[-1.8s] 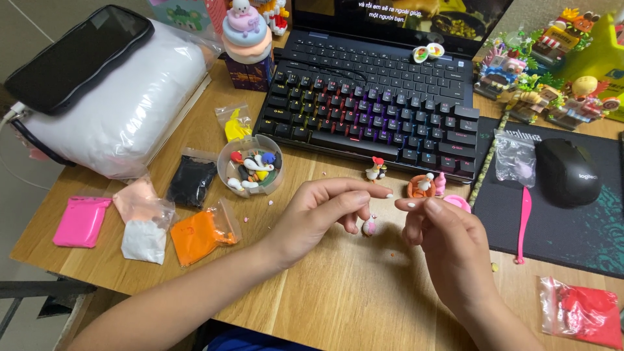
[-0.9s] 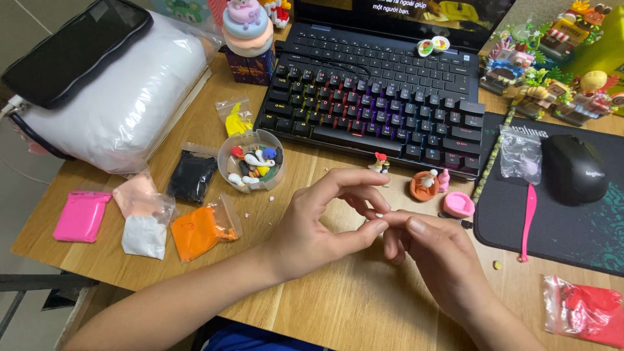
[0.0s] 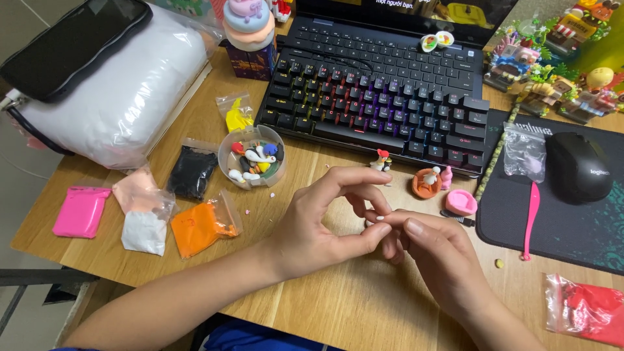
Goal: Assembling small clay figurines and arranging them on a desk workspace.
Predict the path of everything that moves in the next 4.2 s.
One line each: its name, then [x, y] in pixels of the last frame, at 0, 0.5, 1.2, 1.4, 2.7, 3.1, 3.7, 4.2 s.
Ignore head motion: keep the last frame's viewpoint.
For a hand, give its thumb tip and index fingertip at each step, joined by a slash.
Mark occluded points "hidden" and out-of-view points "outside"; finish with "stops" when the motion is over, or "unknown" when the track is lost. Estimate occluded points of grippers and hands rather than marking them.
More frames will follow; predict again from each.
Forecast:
pink and white clay duck figurine: [371, 222] [373, 220] [375, 214] [374, 211] [373, 212] [373, 218] [374, 217] [376, 211]
tiny white clay piece: [380, 217] [390, 217] [406, 210] [406, 206] hidden hidden [382, 220] hidden
left hand: [387, 227]/[387, 178] [385, 230]/[386, 177] [384, 225]/[387, 170] [382, 219]/[382, 166] [380, 211]/[381, 178] [384, 218]/[391, 190] [386, 222]/[391, 189] [387, 219]/[386, 169]
right hand: [410, 226]/[375, 223] [408, 222]/[379, 218] [422, 205]/[391, 209] [430, 198]/[391, 203] [414, 210]/[382, 208] [395, 221]/[377, 217] [393, 219]/[382, 232] [396, 219]/[381, 215]

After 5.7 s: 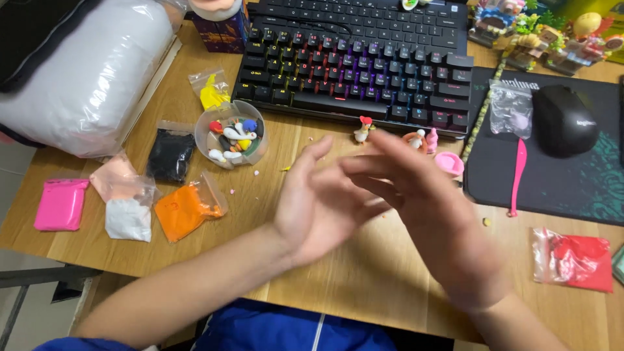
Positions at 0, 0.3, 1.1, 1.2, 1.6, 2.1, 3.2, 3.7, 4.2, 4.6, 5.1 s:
tiny white clay piece: hidden hidden hidden hidden hidden hidden [321, 198] [332, 210] [347, 225] [384, 238] [406, 222]
tiny white clay piece: hidden hidden [347, 176] [352, 179] [358, 189] [333, 188] [292, 158] [274, 161] [306, 186] [343, 204] [359, 202]
left hand: [331, 136]/[397, 152] [323, 153]/[410, 160] [258, 193]/[361, 170] [263, 193]/[367, 172] [271, 193]/[372, 182] [283, 218]/[340, 185] [300, 217]/[288, 160] [287, 220]/[268, 164] [323, 239]/[304, 186] [345, 254]/[345, 203] [379, 212]/[353, 155]
right hand: [428, 187]/[374, 140] outside/[298, 224] [332, 284]/[332, 275] [333, 285]/[331, 277] [336, 288]/[332, 277] [403, 247]/[396, 250] [329, 239]/[332, 200] [328, 223]/[329, 192] [362, 259]/[343, 219] [394, 277]/[379, 231] [425, 268]/[401, 219]

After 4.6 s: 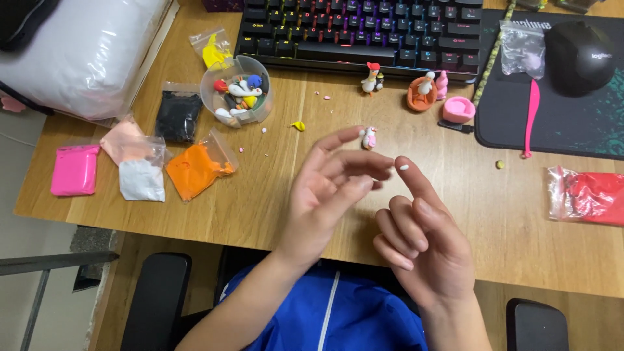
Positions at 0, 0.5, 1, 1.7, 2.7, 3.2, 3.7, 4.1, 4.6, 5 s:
pink and white clay duck figurine: [370, 138] [370, 138] [372, 137] [376, 134] [388, 145] [409, 168] [400, 165] stops
tiny white clay piece: [404, 168] [425, 155] [441, 150] [439, 153] [449, 165] [444, 180] [428, 183] stops
tiny white clay piece: [362, 132] [377, 131] [392, 130] hidden [371, 108] [393, 139] [384, 141] [379, 141] stops
left hand: [366, 180]/[363, 134] [394, 154]/[366, 94] [395, 137]/[392, 130] [388, 136]/[382, 126] [398, 157]/[369, 112] [412, 179]/[392, 143] [397, 173]/[385, 145] [395, 173]/[380, 145] stops
right hand: [415, 204]/[398, 163] [446, 197]/[419, 155] [458, 189]/[435, 149] [455, 191]/[432, 151] [447, 210]/[449, 161] [436, 193]/[444, 176] [429, 185]/[434, 174] [427, 176]/[436, 169] [431, 181]/[435, 169] [429, 177]/[441, 180]

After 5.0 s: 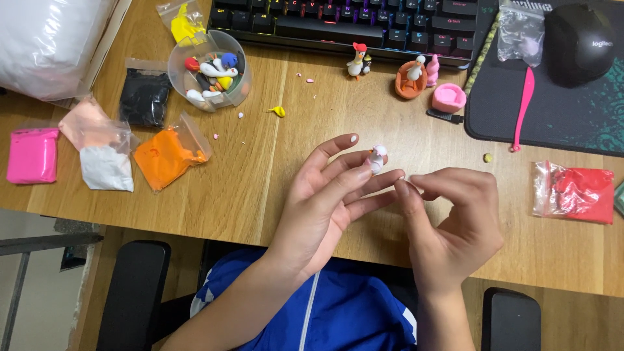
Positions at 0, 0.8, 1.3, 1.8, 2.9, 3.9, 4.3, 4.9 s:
pink and white clay duck figurine: [376, 159] [383, 165] [383, 164] [379, 162] [370, 154] [373, 162] [361, 162] [350, 164]
tiny white clay piece: [407, 181] [415, 177] [403, 176] [403, 180] hidden hidden hidden [363, 167]
tiny white clay piece: [353, 138] [357, 141] [357, 140] [355, 139] [338, 129] [344, 137] [330, 134] [320, 134]
left hand: [364, 169]/[357, 144] [373, 175]/[359, 144] [372, 175]/[360, 142] [365, 173]/[358, 143] [361, 163]/[344, 130] [353, 170]/[350, 136] [348, 176]/[336, 134] [338, 178]/[327, 134]
right hand: [405, 176]/[417, 180] [423, 177]/[419, 176] [413, 178]/[414, 177] [408, 188]/[422, 175] [392, 193]/[436, 154] [387, 204]/[448, 149] [403, 229]/[422, 151] [369, 235]/[374, 165]

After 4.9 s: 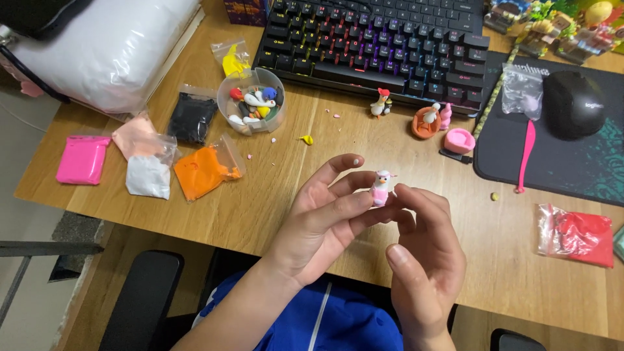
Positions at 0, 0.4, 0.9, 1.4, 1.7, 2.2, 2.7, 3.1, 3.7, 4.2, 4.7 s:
pink and white clay duck figurine: [380, 189] [380, 187] [381, 187] [382, 188] [384, 189] [385, 192] [390, 199] [399, 200] [401, 203] stops
tiny white clay piece: [392, 192] [390, 189] [390, 190] [391, 191] [393, 193] [394, 195] [398, 201] [408, 202] [409, 205] stops
tiny white clay piece: [356, 161] [355, 161] [357, 162] [360, 164] [361, 165] [360, 167] [365, 173] [373, 184] hidden hidden [390, 204]
left hand: [370, 200]/[360, 162] [369, 196]/[359, 162] [369, 197]/[361, 162] [371, 195]/[363, 165] [372, 199]/[364, 166] [371, 200]/[365, 168] [376, 210]/[368, 175] [379, 219]/[372, 185] [382, 227]/[381, 197] stops
right hand: [397, 252]/[400, 191] [392, 248]/[398, 188] [392, 244]/[398, 188] [389, 242]/[400, 190] [388, 238]/[405, 198] [390, 237]/[406, 198] [376, 219]/[405, 197] [394, 213]/[409, 198] [392, 216]/[413, 200] stops

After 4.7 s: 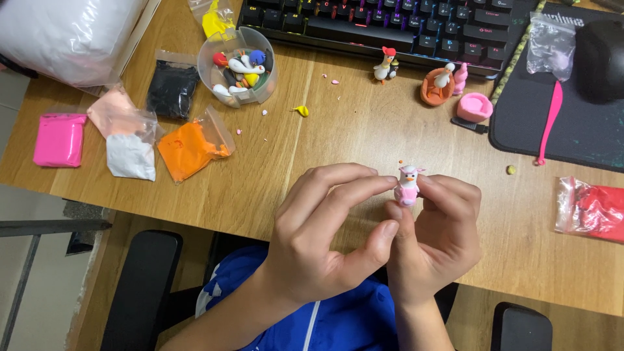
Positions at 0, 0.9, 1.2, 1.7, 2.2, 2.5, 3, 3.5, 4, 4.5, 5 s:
pink and white clay duck figurine: [407, 186] [407, 187] [406, 190] [395, 196] [382, 205] [367, 171] [385, 48] [384, 54] [381, 71] [378, 64] [376, 64]
tiny white clay piece: [397, 186] [398, 188] [396, 192] [385, 199] hidden hidden hidden hidden hidden hidden hidden
pink plastic sculpting knife: [551, 121] [551, 121] [551, 121] [551, 121] [551, 121] [551, 121] [554, 102] [567, 106] [493, 59] [482, 79] [473, 82]
left hand: [389, 214]/[389, 182] [387, 220]/[387, 185] [384, 218]/[389, 184] [366, 203]/[373, 164] [368, 208]/[381, 179] [357, 174]/[375, 148] [378, 50]/[398, 20] [378, 51]/[396, 35] [372, 66]/[390, 50] [376, 89]/[390, 49] [380, 87]/[390, 48]
right hand: [397, 200]/[422, 182] [398, 203]/[420, 183] [397, 205]/[420, 185] [387, 215]/[404, 191] [371, 215]/[399, 198] [524, 157]/[544, 132] [544, 118]/[557, 112] [549, 119]/[570, 113] [479, 78]/[468, 50] [452, 98]/[459, 61] [440, 101]/[446, 66]

